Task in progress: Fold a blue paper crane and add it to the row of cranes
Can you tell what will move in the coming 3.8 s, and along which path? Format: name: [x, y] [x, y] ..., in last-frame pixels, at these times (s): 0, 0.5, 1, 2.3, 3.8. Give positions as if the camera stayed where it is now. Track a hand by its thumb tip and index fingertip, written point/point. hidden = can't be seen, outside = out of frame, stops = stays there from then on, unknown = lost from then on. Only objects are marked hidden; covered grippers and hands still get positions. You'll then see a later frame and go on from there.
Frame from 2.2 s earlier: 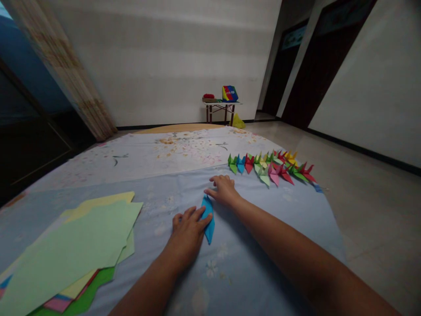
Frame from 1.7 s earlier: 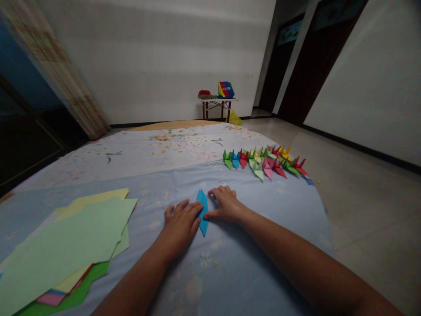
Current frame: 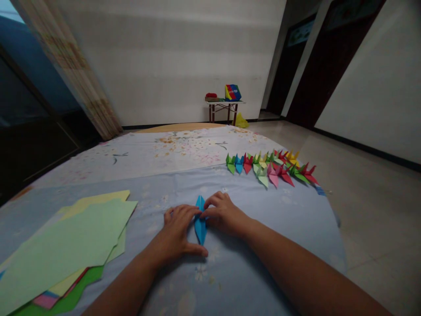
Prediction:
left hand: [205, 258]/[202, 214] [199, 223]/[202, 219] [199, 215]/[198, 219] [199, 212]/[195, 216] [201, 226]/[205, 213]
right hand: [205, 224]/[198, 219] [205, 218]/[206, 217] [205, 211]/[209, 213] [204, 213]/[207, 205] [204, 210]/[203, 205]

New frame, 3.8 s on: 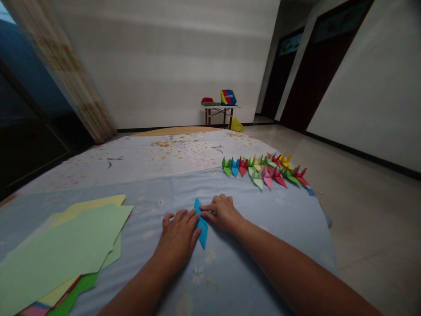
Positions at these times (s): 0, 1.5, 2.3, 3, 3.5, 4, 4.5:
blue folded paper crane: [201, 223] [202, 223] [201, 224] [195, 220] [189, 218] [191, 226] [196, 231]
left hand: [198, 229]/[202, 216] [199, 237]/[204, 218] [198, 248]/[202, 219] [189, 221]/[196, 215] [191, 208]/[190, 209] [193, 212]/[190, 221] [191, 224]/[186, 222]
right hand: [201, 213]/[200, 208] [203, 211]/[200, 205] [200, 217]/[201, 206] [202, 211]/[202, 210] [207, 219]/[192, 199] [196, 225]/[192, 222] [201, 229]/[194, 229]

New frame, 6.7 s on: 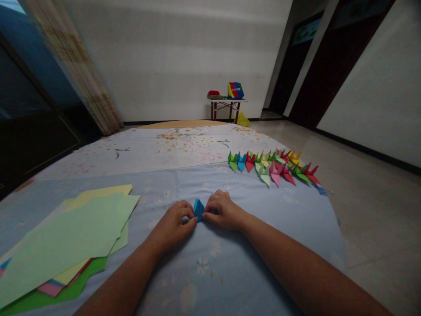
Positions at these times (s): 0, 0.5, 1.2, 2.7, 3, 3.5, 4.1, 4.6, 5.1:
blue folded paper crane: [199, 211] [199, 209] [199, 209] [198, 208] [199, 210] [198, 210] [199, 208] [197, 208] [197, 194]
left hand: [198, 219]/[196, 225] [198, 214]/[194, 222] [198, 215]/[201, 205] [196, 218]/[197, 210] [195, 218]/[196, 209] [194, 218]/[193, 209] [195, 217]/[194, 204] [191, 208]/[192, 204] [192, 202]/[191, 193]
right hand: [203, 218]/[207, 217] [202, 215]/[208, 217] [202, 215]/[204, 210] [199, 219]/[200, 210] [202, 218]/[201, 209] [199, 211]/[197, 204] [204, 200]/[208, 203] [202, 210]/[202, 206] [206, 201]/[202, 200]

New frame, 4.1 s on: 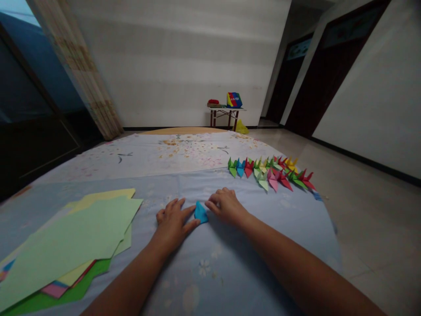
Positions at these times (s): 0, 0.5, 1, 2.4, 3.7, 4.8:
blue folded paper crane: [201, 212] [199, 212] [199, 199] [200, 201] [195, 199] [196, 196]
left hand: [196, 221]/[195, 208] [193, 211]/[194, 209] [194, 205]/[193, 197] [204, 211]/[203, 207] [201, 209]/[199, 201] [201, 206]/[199, 200]
right hand: [205, 204]/[209, 207] [203, 214]/[203, 210] [207, 205]/[203, 203] [205, 202]/[203, 200] [204, 201]/[205, 198] [200, 212]/[202, 199]

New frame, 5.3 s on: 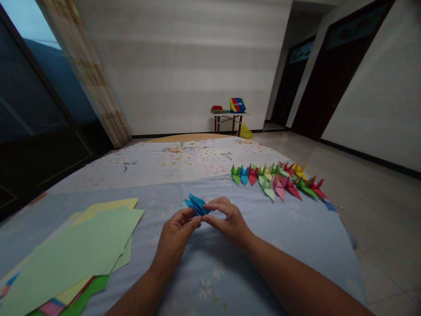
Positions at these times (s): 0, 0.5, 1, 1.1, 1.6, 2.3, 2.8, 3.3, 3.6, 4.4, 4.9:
blue folded paper crane: [197, 206] [197, 206] [207, 203] [206, 204] [205, 211] [201, 213] [203, 211] [201, 208] [201, 209] [207, 225] [207, 225]
left hand: [202, 217]/[199, 211] [201, 218]/[187, 206] [202, 219]/[201, 212] [201, 219]/[203, 212] [202, 217]/[193, 205] [200, 215]/[198, 218] [208, 227]/[204, 212] [199, 218]/[200, 210] [199, 215]/[198, 212] [206, 234]/[209, 230] [211, 251]/[212, 232]
right hand: [204, 219]/[203, 207] [208, 212]/[206, 202] [210, 208]/[208, 207] [210, 211]/[207, 210] [206, 220]/[205, 219] [199, 221]/[200, 222] [202, 217]/[205, 217] [203, 215]/[207, 214] [203, 216]/[206, 214] [212, 230]/[208, 221] [210, 230]/[209, 228]

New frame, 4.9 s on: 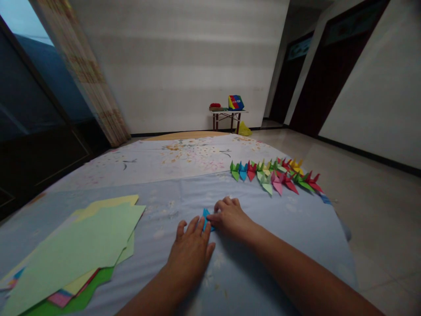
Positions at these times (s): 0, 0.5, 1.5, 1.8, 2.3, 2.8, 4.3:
left hand: [211, 243]/[212, 226] [213, 245]/[215, 228] [215, 250]/[214, 230] [213, 251]/[214, 231] [215, 250]/[215, 231] [211, 261]/[212, 231] [205, 226]/[203, 222]
right hand: [210, 224]/[209, 222] [209, 221]/[205, 213] [207, 219]/[200, 211] [208, 219]/[203, 211] [212, 225]/[207, 213] [213, 228]/[208, 212] [210, 222]/[212, 219]

